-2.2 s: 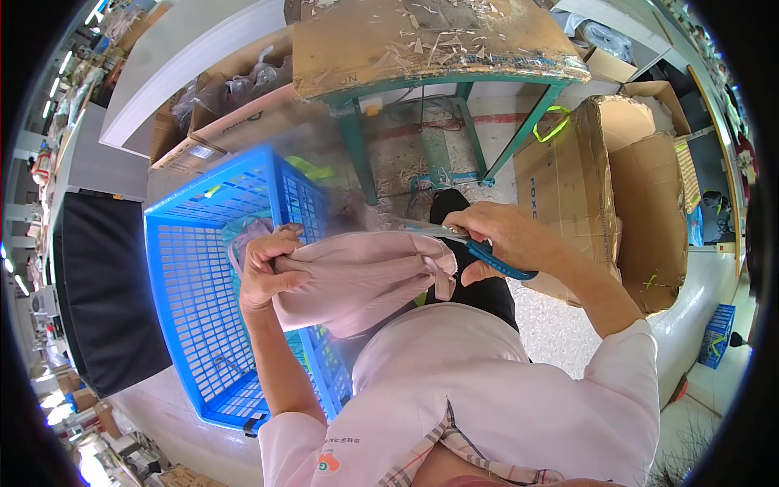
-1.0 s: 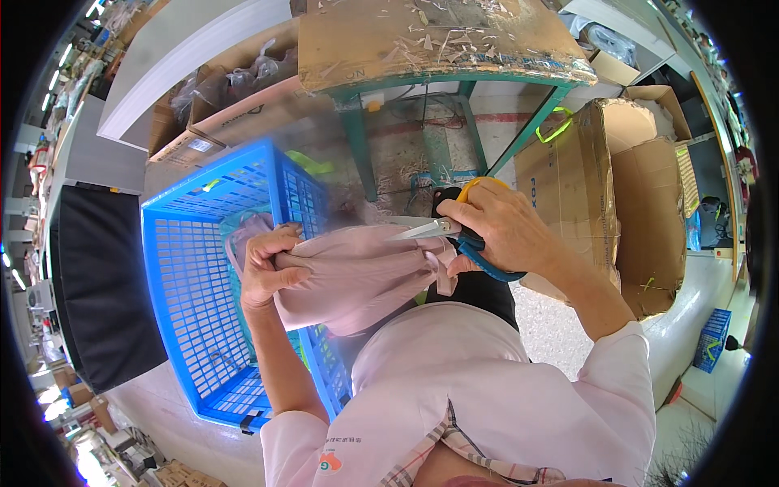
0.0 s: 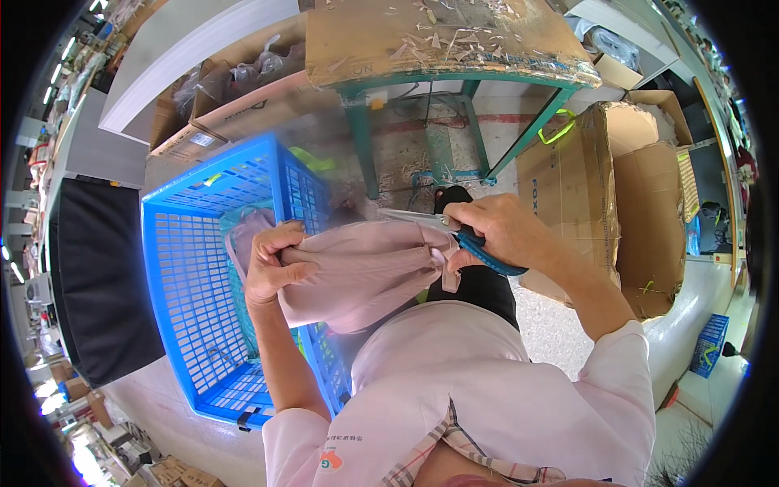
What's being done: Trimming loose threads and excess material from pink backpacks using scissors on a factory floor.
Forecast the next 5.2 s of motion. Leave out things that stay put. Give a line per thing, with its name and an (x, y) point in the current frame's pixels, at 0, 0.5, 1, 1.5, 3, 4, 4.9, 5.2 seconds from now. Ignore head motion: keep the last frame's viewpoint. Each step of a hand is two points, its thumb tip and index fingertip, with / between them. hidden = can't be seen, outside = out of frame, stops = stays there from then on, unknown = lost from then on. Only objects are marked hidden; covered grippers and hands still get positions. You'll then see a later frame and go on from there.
pink backpack: (363, 273) (361, 254) (367, 263) (307, 88) (367, 38) (380, 46) (376, 129) (348, 221)
blue and yellow handled scissors: (460, 230) (458, 190) (455, 201) (488, 95) (512, 65) (525, 77) (554, 177) (538, 227)
left hand: (314, 279)/(308, 251) (322, 260)/(306, 223) (305, 287)/(303, 266) (153, 49)/(163, 32) outside outside (219, 121)/(209, 118) (195, 219)/(183, 229)
right hand: (452, 269)/(452, 219) (425, 217)/(438, 170) (433, 225)/(436, 189) (451, 100)/(459, 81) (480, 56)/(492, 50) (495, 68)/(510, 60) (509, 165)/(550, 136) (494, 220)/(533, 185)

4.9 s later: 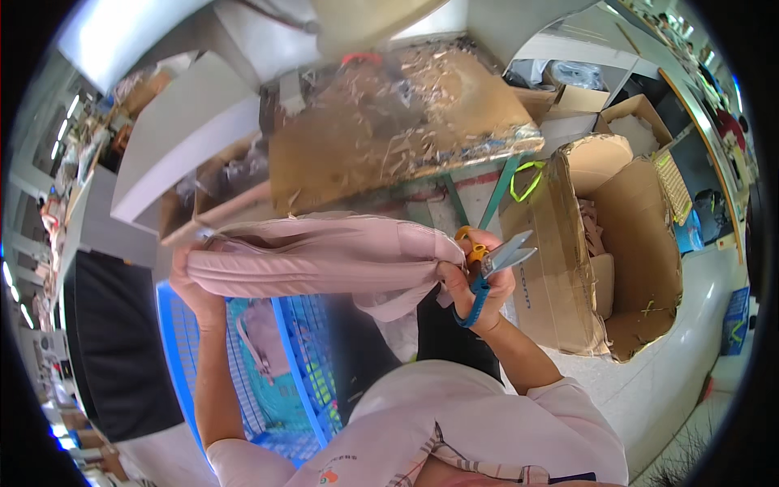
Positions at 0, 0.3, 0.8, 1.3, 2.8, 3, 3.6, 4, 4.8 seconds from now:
pink backpack: (324, 258) (311, 331) (320, 355) (333, 354) (327, 345) (326, 347) (325, 348) (322, 350) (312, 355)
blue and yellow handled scissors: (483, 268) (471, 315) (450, 316) (452, 313) (408, 309) (405, 311) (410, 318) (394, 321) (376, 322)
left hand: (212, 249)/(204, 247) (205, 325)/(197, 333) (229, 365)/(221, 357) (279, 392)/(238, 373) (250, 337)/(247, 324) (249, 338)/(247, 325) (251, 341)/(248, 327) (252, 344)/(249, 330) (250, 353)/(245, 340)
right hand: (442, 264)/(473, 232) (434, 313)/(460, 282) (422, 333)/(431, 299) (426, 333)/(433, 299) (411, 344)/(401, 296) (407, 342)/(405, 300) (416, 351)/(407, 308) (394, 349)/(396, 310) (376, 355)/(381, 312)

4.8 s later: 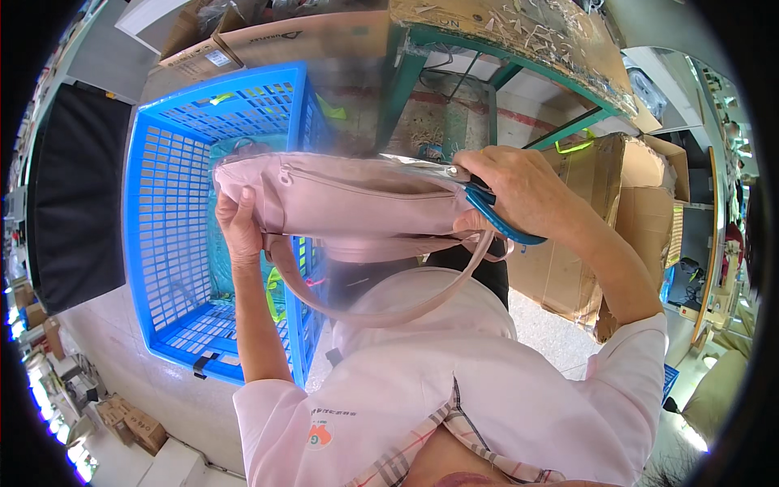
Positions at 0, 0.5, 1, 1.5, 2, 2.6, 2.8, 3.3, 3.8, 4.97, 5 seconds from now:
pink backpack: (351, 202) (347, 204) (349, 208) (347, 209) (346, 217) (342, 221) (339, 221) (353, 223) stops
blue and yellow handled scissors: (469, 181) (468, 184) (463, 185) (437, 179) (426, 185) (414, 189) (409, 187) (403, 190) (374, 201) (417, 187) (414, 187)
left hand: (247, 187)/(243, 169) (248, 192)/(244, 173) (254, 195)/(251, 175) (265, 199)/(265, 184) (270, 213)/(269, 200) (276, 218)/(274, 204) (279, 219)/(274, 202) (291, 221)/(285, 199) (312, 224)/(304, 205) (294, 218)/(295, 203) (296, 217)/(297, 203)
right hand: (455, 222)/(475, 173) (457, 218)/(482, 180) (455, 222)/(474, 182) (435, 236)/(433, 158) (427, 235)/(436, 175) (415, 236)/(421, 180) (407, 234)/(414, 177) (400, 241)/(405, 182) (375, 257)/(374, 188) (427, 238)/(417, 166) (423, 239)/(412, 168)

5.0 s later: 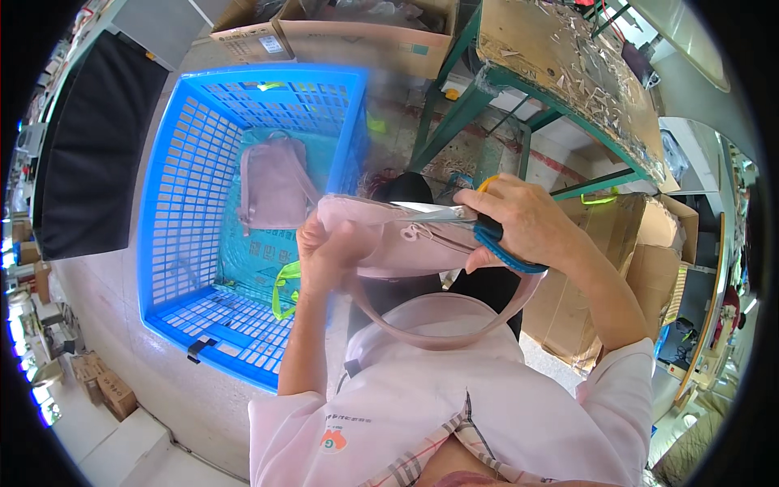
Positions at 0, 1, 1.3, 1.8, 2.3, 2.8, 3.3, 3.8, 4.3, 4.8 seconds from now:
pink backpack: (408, 240) (416, 242) (349, 232) (431, 226) (430, 220) (542, 152) (566, 120) (563, 118) (565, 127) (568, 128)
blue and yellow handled scissors: (472, 219) (495, 179) (540, 187) (512, 214) (557, 239) (640, 189) (652, 163) (652, 166) (642, 184) (642, 197)
left hand: (347, 225)/(348, 210) (377, 245)/(374, 243) (313, 290)/(293, 279) (433, 290)/(434, 262) (350, 119)/(344, 101) (485, 8)/outside outside outside (531, 14)/(521, 1) (525, 12)/outside
right hand: (472, 269)/(473, 201) (474, 203)/(482, 153) (514, 209)/(520, 144) (486, 249)/(482, 193) (525, 275)/(528, 218) (621, 207)/(619, 162) (636, 179)/(630, 143) (636, 176)/(635, 145) (626, 193)/(624, 161) (636, 201)/(626, 171)

